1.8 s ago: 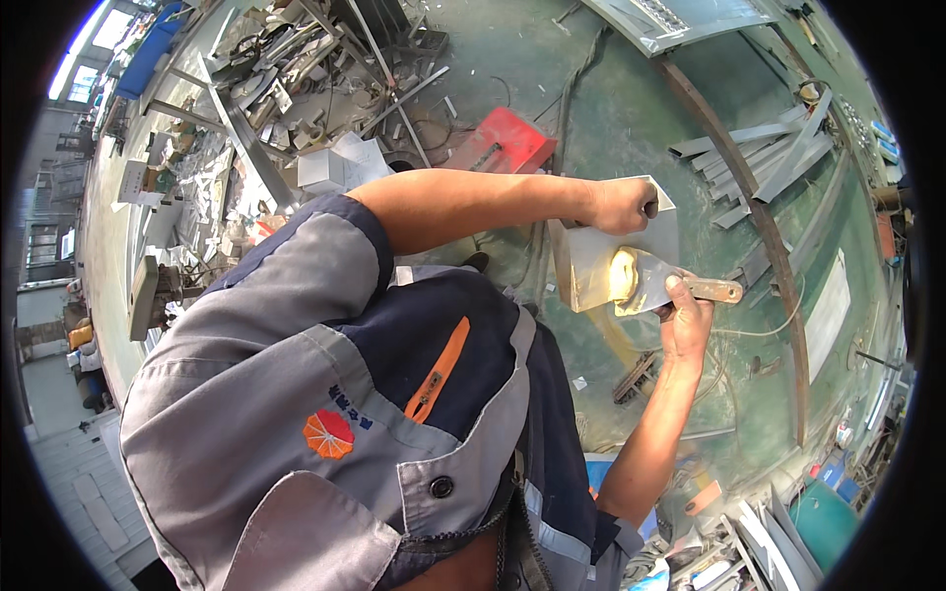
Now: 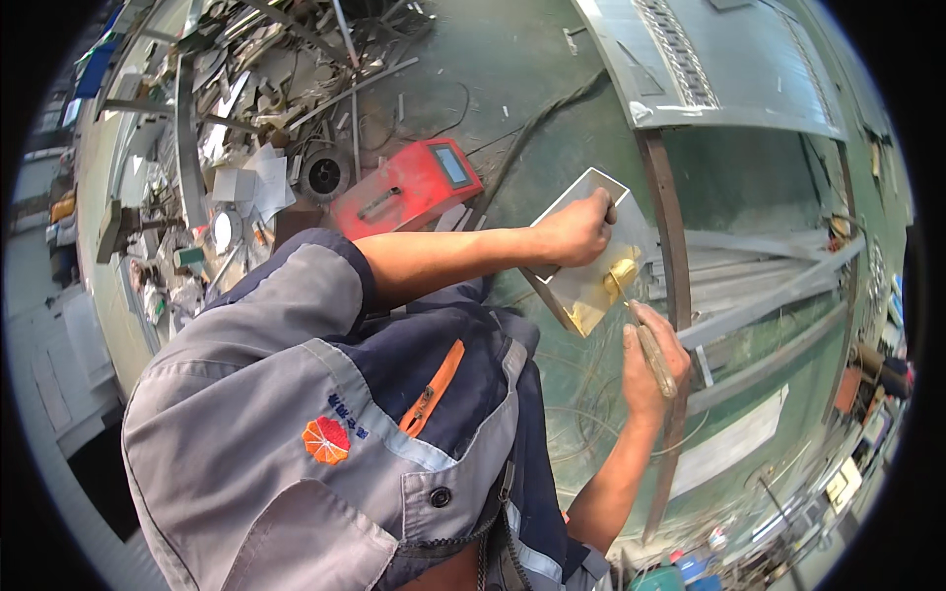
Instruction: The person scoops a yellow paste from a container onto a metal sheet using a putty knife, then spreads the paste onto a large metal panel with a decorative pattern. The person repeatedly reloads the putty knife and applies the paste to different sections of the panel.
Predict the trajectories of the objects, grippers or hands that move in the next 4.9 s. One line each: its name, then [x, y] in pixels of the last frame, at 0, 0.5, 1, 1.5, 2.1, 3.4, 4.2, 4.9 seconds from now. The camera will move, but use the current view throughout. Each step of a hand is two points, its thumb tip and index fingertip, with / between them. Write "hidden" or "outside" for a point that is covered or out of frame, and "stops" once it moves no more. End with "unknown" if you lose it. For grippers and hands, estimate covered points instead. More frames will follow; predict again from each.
rectangular metal tube palette: [591, 254] [583, 173] [559, 190] [544, 205] [538, 201] [525, 170] [530, 140] [589, 105]
wooden-handled putty knife: [643, 329] [688, 228] [648, 128] [640, 134] [636, 148] [628, 138] [660, 161] [689, 132]
left hand: [600, 225]/[601, 215] [572, 145]/[570, 141] [537, 176]/[535, 170] [526, 195]/[524, 192] [522, 192]/[520, 188] [508, 158]/[508, 154] [515, 125]/[515, 122] [575, 90]/[574, 87]
right hand: [631, 330]/[639, 307] [687, 229]/[682, 218] [652, 134]/[648, 121] [639, 139]/[637, 124] [635, 153]/[632, 138] [627, 143]/[627, 126] [655, 161]/[664, 153] [687, 135]/[693, 123]

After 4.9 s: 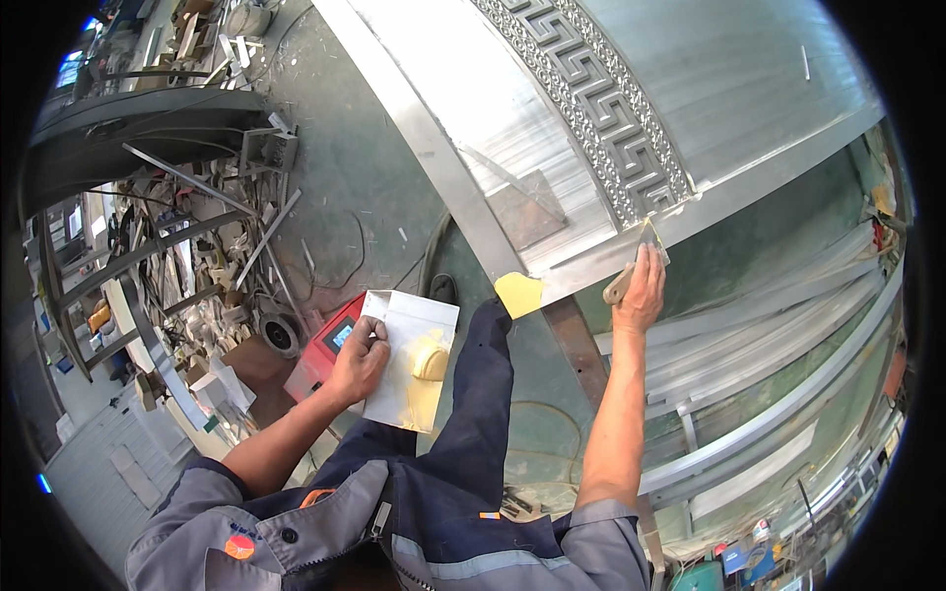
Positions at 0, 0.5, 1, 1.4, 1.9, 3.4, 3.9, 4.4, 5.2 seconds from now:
rectangular metal tube palette: [406, 359] [397, 348] [401, 345] [400, 346] [409, 346] [420, 332] [426, 333] stops
wooden-handled putty knife: [636, 262] [624, 273] [633, 267] [616, 295] [636, 264] [684, 236] [684, 240] [689, 238] [691, 253]
left hand: [382, 343]/[381, 338] [375, 331]/[374, 325] [380, 330]/[379, 324] [379, 331]/[379, 325] [388, 330]/[387, 324] [397, 317]/[398, 311] [403, 316]/[404, 310] stops
right hand: [632, 267]/[644, 244] [620, 276]/[632, 253] [629, 270]/[641, 246] [613, 295]/[624, 275] [632, 266]/[642, 245] [679, 239]/[692, 217] [679, 245]/[689, 221] [683, 242]/[695, 218] [686, 252]/[698, 232]

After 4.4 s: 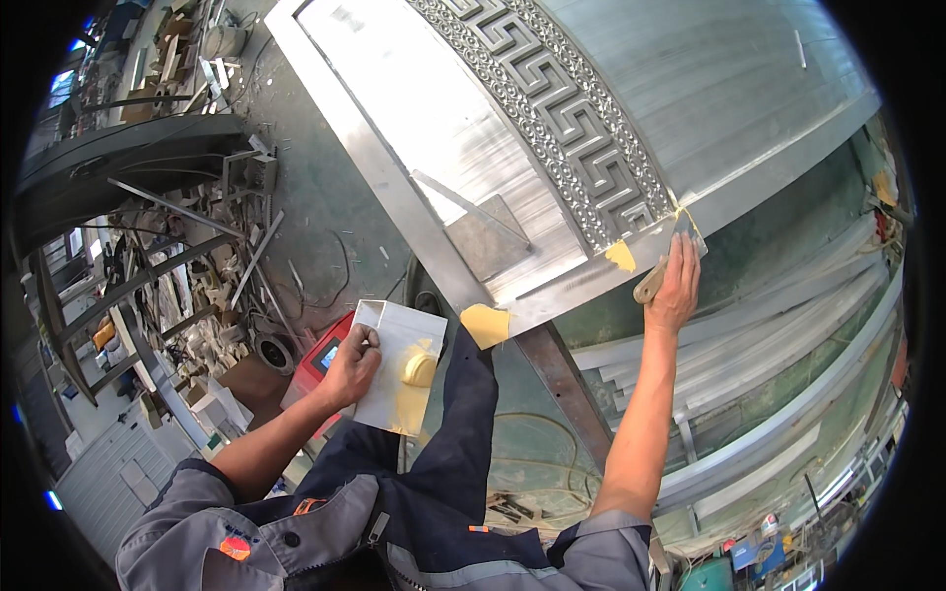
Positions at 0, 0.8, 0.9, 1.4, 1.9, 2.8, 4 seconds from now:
rectangular metal tube palette: [398, 365] [400, 365] [400, 366] [404, 368] [403, 365] [442, 357] [384, 349]
wooden-handled putty knife: [671, 257] [673, 274] [677, 270] [677, 262] [676, 295] [490, 416] [715, 207]
left hand: [375, 353]/[374, 345] [377, 353]/[377, 347] [377, 353]/[378, 347] [381, 354]/[381, 348] [381, 350]/[383, 343] [426, 315]/[430, 311] [360, 331]/[358, 327]
right hand: [665, 260]/[677, 235] [668, 272]/[680, 250] [672, 266]/[686, 245] [675, 260]/[684, 237] [671, 292]/[681, 271] [480, 420]/[477, 411] [707, 207]/[710, 193]

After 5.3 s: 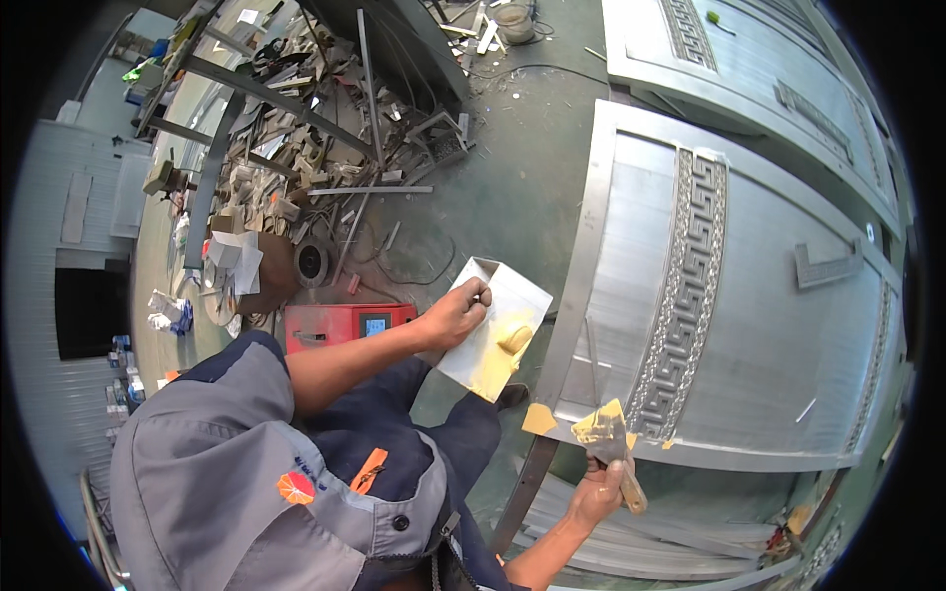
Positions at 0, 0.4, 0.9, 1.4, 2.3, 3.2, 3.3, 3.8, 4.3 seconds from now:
rectangular metal tube palette: [492, 328] [493, 202] [482, 89] [541, 52] [593, 16] [557, 39] [550, 41] [536, 52] [519, 53]
wooden-handled putty knife: [613, 454] [592, 280] [576, 113] [641, 71] [609, 20] [585, 105] [591, 134] [590, 149] [573, 153]
left hand: [481, 306]/[484, 301] [481, 184]/[484, 180] [476, 79]/[479, 75] [536, 43]/[538, 41] [596, 16]/[599, 15] [561, 36]/[565, 38] [554, 36]/[558, 38] [536, 46]/[540, 48] [522, 47]/[524, 49]
right hand: [618, 460]/[620, 441] [587, 276]/[596, 268] [569, 103]/[578, 112] [641, 61]/[643, 74] [604, 16]/[613, 22] [579, 100]/[590, 107] [587, 129]/[599, 134] [583, 149]/[600, 148] [565, 152]/[581, 149]

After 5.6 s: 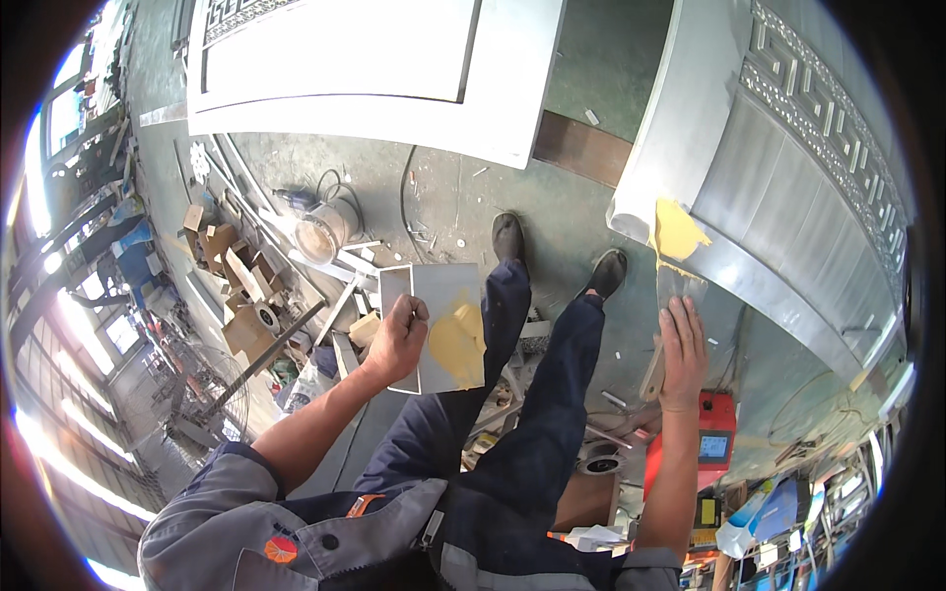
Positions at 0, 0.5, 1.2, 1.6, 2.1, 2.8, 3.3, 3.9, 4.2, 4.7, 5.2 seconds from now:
rectangular metal tube palette: [435, 328] [430, 329] [422, 329] [419, 325] [422, 322] [426, 331] [421, 335] [415, 324] [420, 330] [412, 326] [398, 304]
wooden-handled putty knife: [670, 327] [659, 306] [655, 276] [661, 287] [604, 281] [487, 166] [498, 204] [502, 169] [525, 218] [501, 166] [476, 190]
left hand: [417, 321]/[420, 316] [415, 323]/[418, 318] [408, 323]/[410, 318] [403, 319]/[406, 315] [410, 318]/[409, 312] [416, 329]/[417, 327] [410, 336]/[410, 333] [405, 327]/[405, 324] [409, 332]/[408, 328] [401, 326]/[401, 323] [386, 300]/[387, 297]
right hand: [660, 330]/[664, 308] [657, 314]/[654, 290] [638, 278]/[665, 256] [647, 287]/[677, 264] [593, 284]/[609, 256] [490, 174]/[470, 146] [502, 216]/[487, 191] [506, 184]/[490, 160] [530, 232]/[516, 209] [508, 183]/[486, 157] [463, 195]/[476, 170]

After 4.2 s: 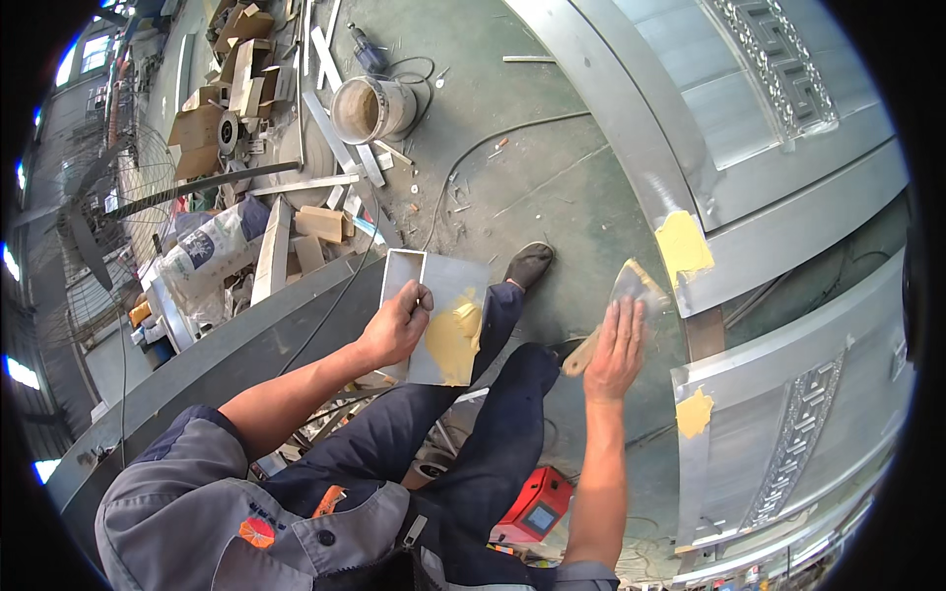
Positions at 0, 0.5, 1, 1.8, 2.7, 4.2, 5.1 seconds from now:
rectangular metal tube palette: [435, 318] [436, 313] [459, 297] [446, 151] outside outside outside
wooden-handled putty knife: [616, 315] [655, 279] [676, 330] [587, 185] [710, 332] [694, 190] [677, 171]
left hand: [421, 310]/[423, 306] [424, 304]/[426, 300] [448, 283]/[450, 279] [463, 222]/[454, 189] outside outside outside
right hand: [609, 326]/[619, 303] [644, 291]/[654, 262] [677, 335]/[679, 305] [545, 173]/[557, 166] [715, 336]/[712, 322] [675, 182]/[719, 199] [660, 155]/[702, 176]

